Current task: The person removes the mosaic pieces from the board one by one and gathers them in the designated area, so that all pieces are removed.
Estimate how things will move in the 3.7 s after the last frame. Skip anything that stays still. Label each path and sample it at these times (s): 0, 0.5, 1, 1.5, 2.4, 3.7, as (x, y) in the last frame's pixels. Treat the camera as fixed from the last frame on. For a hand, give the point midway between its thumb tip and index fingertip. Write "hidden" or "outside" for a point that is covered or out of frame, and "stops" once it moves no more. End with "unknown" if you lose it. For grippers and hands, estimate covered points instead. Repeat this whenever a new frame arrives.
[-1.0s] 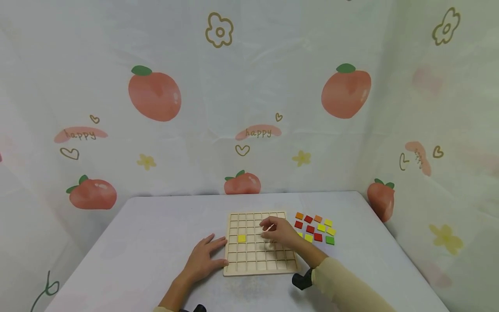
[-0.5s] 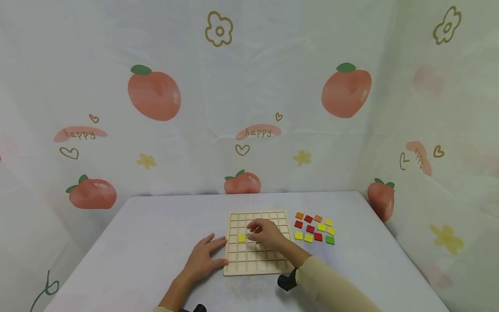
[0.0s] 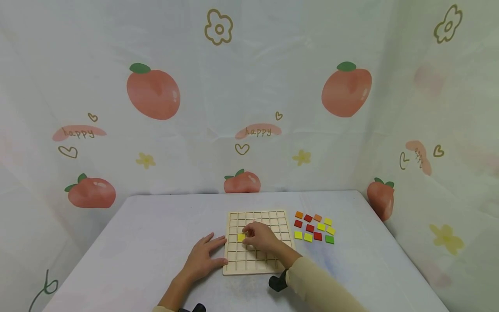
yellow square mosaic tile: (242, 237) (242, 237) (241, 237) (244, 234) (271, 222) (304, 209)
right hand: (239, 240) (240, 240) (239, 241) (241, 238) (268, 224) (303, 211)

